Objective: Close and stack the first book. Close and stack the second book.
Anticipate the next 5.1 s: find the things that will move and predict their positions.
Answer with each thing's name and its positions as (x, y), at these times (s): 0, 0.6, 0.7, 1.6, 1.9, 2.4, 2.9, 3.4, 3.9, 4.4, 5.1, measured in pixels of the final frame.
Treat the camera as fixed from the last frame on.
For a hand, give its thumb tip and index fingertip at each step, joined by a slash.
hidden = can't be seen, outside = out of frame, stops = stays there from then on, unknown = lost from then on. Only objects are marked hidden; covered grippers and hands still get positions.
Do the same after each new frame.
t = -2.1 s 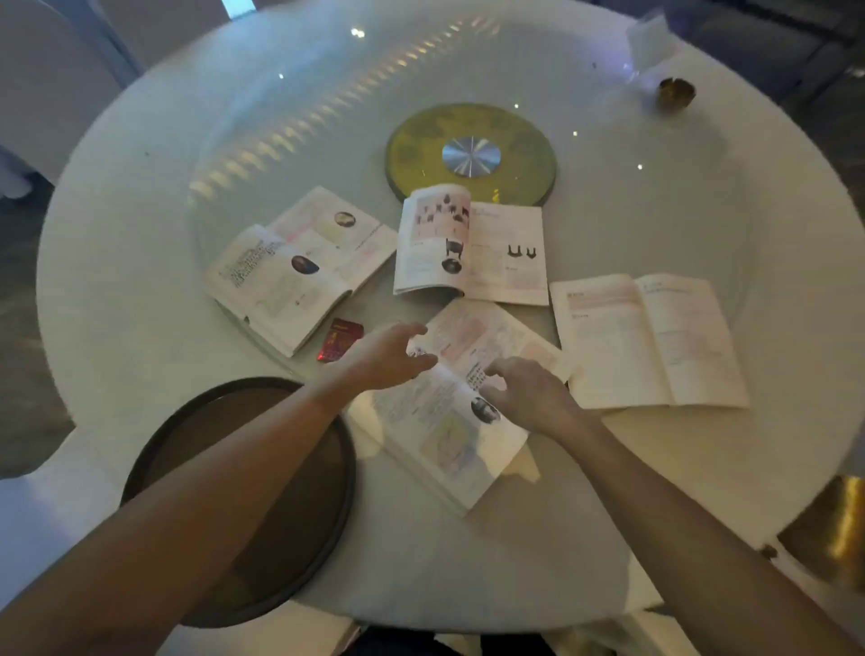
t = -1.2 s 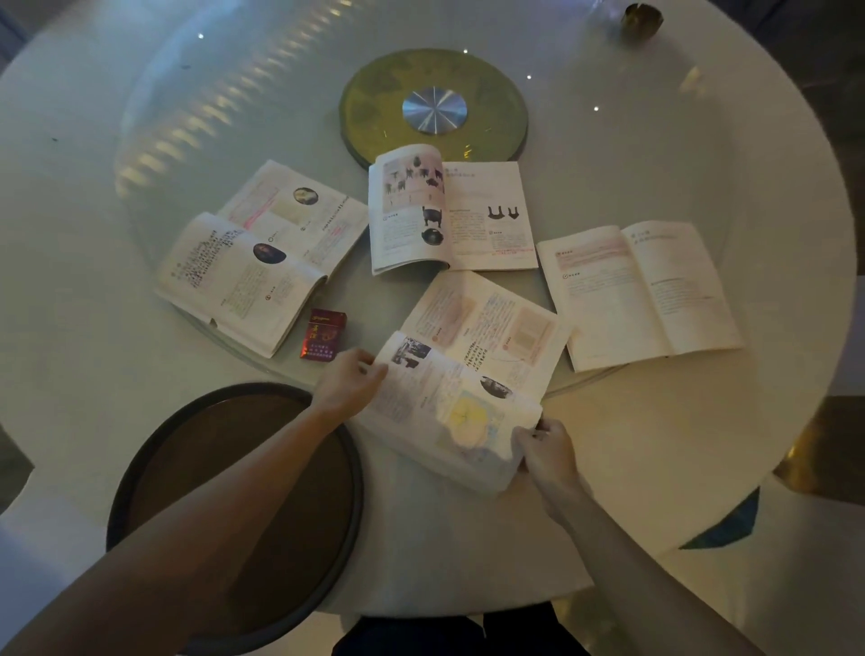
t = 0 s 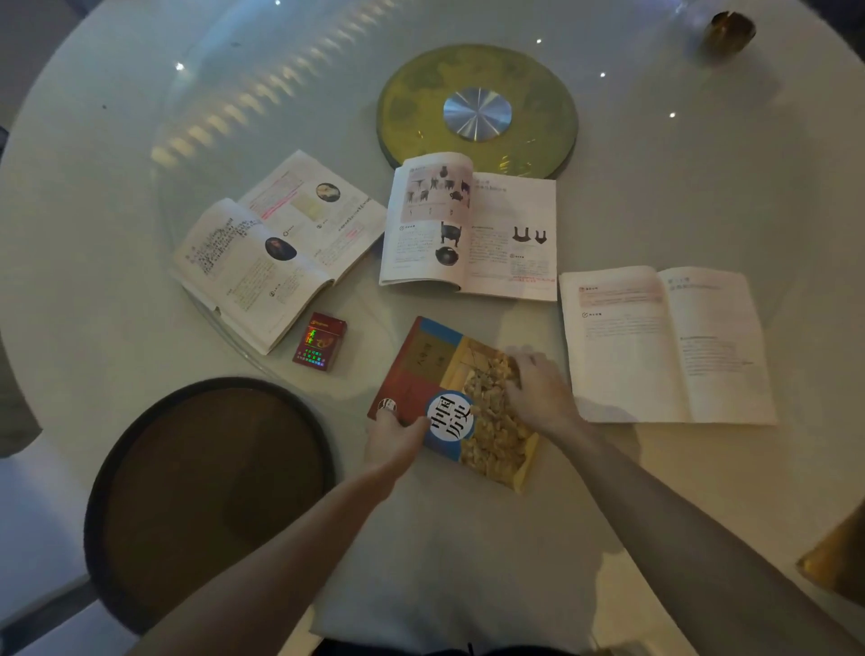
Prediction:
world history book with plain beige, pink and blue cover: (668, 345) (668, 345) (668, 345) (658, 348) (651, 349) (654, 352) (682, 338) (707, 332) (616, 333) (501, 368) (468, 404)
left hand: (427, 422)/(414, 426) (451, 398)/(434, 375) (453, 399)/(431, 373) (623, 365)/(583, 343) (621, 359)/(571, 353) (595, 357)/(580, 356) (657, 322)/(642, 304) (700, 355)/(705, 343) (582, 346)/(579, 354) (461, 379)/(460, 380) (425, 422)/(426, 430)
right hand: (511, 381)/(513, 354) (530, 425)/(532, 423) (533, 428)/(530, 427) (743, 381)/(757, 379) (763, 381)/(766, 383) (780, 376)/(775, 386) (786, 372)/(780, 356) (765, 345)/(751, 330) (709, 332)/(680, 314) (563, 377)/(544, 372) (526, 409)/(529, 428)

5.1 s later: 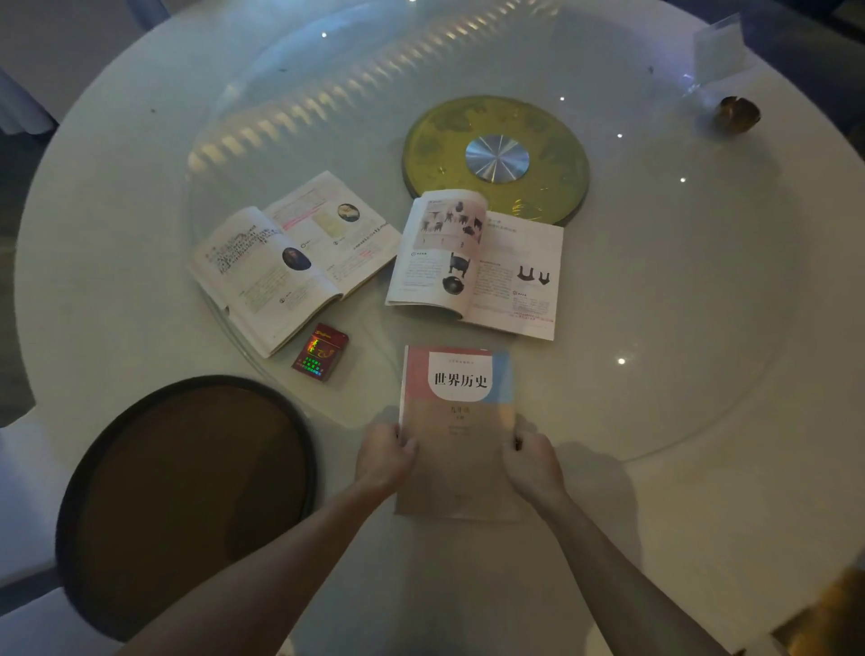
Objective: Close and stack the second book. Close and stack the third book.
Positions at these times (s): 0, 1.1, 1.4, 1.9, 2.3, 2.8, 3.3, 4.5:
Chinese history textbook with horses on cover: (476, 266) (477, 266) (481, 265) (485, 256) (491, 239) (483, 302) (463, 413) (463, 389)
left hand: (412, 443)/(412, 452) (414, 274)/(392, 284) (427, 267)/(413, 284) (425, 257)/(423, 236) (490, 290)/(512, 270) (420, 330)/(422, 327) (408, 434)/(403, 418) (410, 383)/(402, 359)
right hand: (513, 443)/(514, 462) (545, 299)/(543, 303) (531, 300)/(527, 298) (544, 285)/(539, 259) (503, 244)/(497, 238) (536, 314)/(531, 291) (510, 444)/(502, 439) (507, 389)/(509, 396)

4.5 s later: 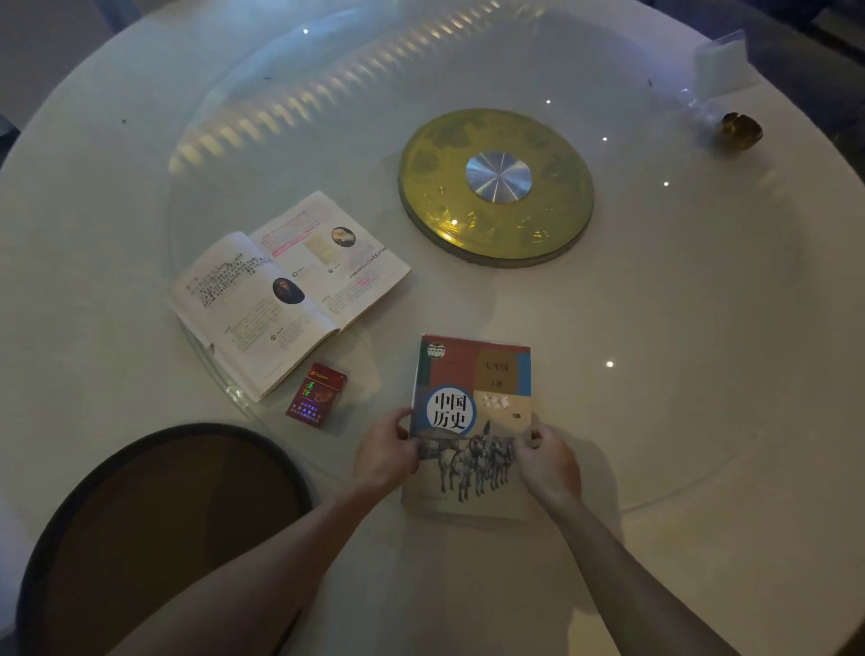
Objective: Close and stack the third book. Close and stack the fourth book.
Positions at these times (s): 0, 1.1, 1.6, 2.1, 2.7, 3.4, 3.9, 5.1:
Chinese history textbook with horses on cover: (469, 426) (484, 436) (484, 436) (484, 436) (484, 436) (484, 436) hidden hidden
world history textbook with warship on cover: (286, 292) (292, 295) (282, 310) (268, 284) (350, 271) (494, 378) (475, 438) (476, 424)
left hand: (417, 432)/(407, 403) (245, 347)/(202, 354) (202, 360)/(185, 359) (162, 323)/(154, 316) (353, 340)/(385, 308) (426, 400)/(425, 376) (441, 457)/(418, 425) (422, 427)/(425, 417)
right hand: (521, 435)/(523, 441) (356, 275)/(389, 260) (365, 305)/(358, 295) (365, 286)/(342, 275) (374, 296)/(360, 296) (562, 402)/(540, 379) (527, 468)/(522, 454) (527, 442)/(533, 477)

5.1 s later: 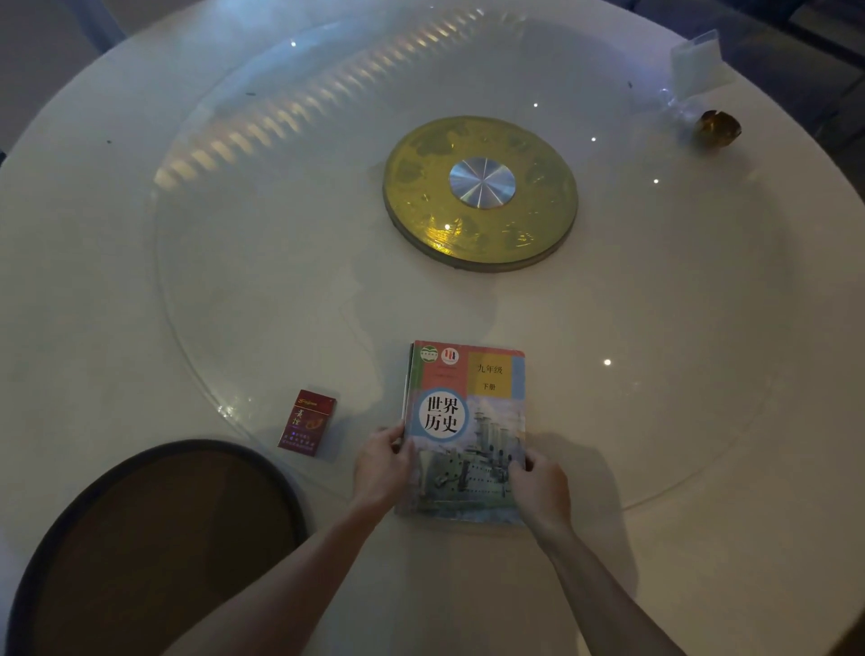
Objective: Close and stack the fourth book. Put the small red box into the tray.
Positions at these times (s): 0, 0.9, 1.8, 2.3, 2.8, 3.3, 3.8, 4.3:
small red box: (308, 422) (308, 422) (308, 422) (308, 422) (319, 426) (242, 417) (200, 511) (219, 523)
left hand: (410, 437)/(413, 426) (427, 370)/(418, 347) (428, 334)/(423, 319) (274, 384)/(263, 377) (292, 432)/(295, 431) (196, 439)/(191, 432) (138, 537)/(144, 519) (175, 544)/(176, 517)
right hand: (515, 447)/(522, 482) (524, 565)/(512, 554) (428, 516)/(416, 522) (352, 420)/(347, 424) (321, 435)/(317, 436) (238, 430)/(247, 430) (190, 530)/(210, 520) (198, 547)/(214, 540)

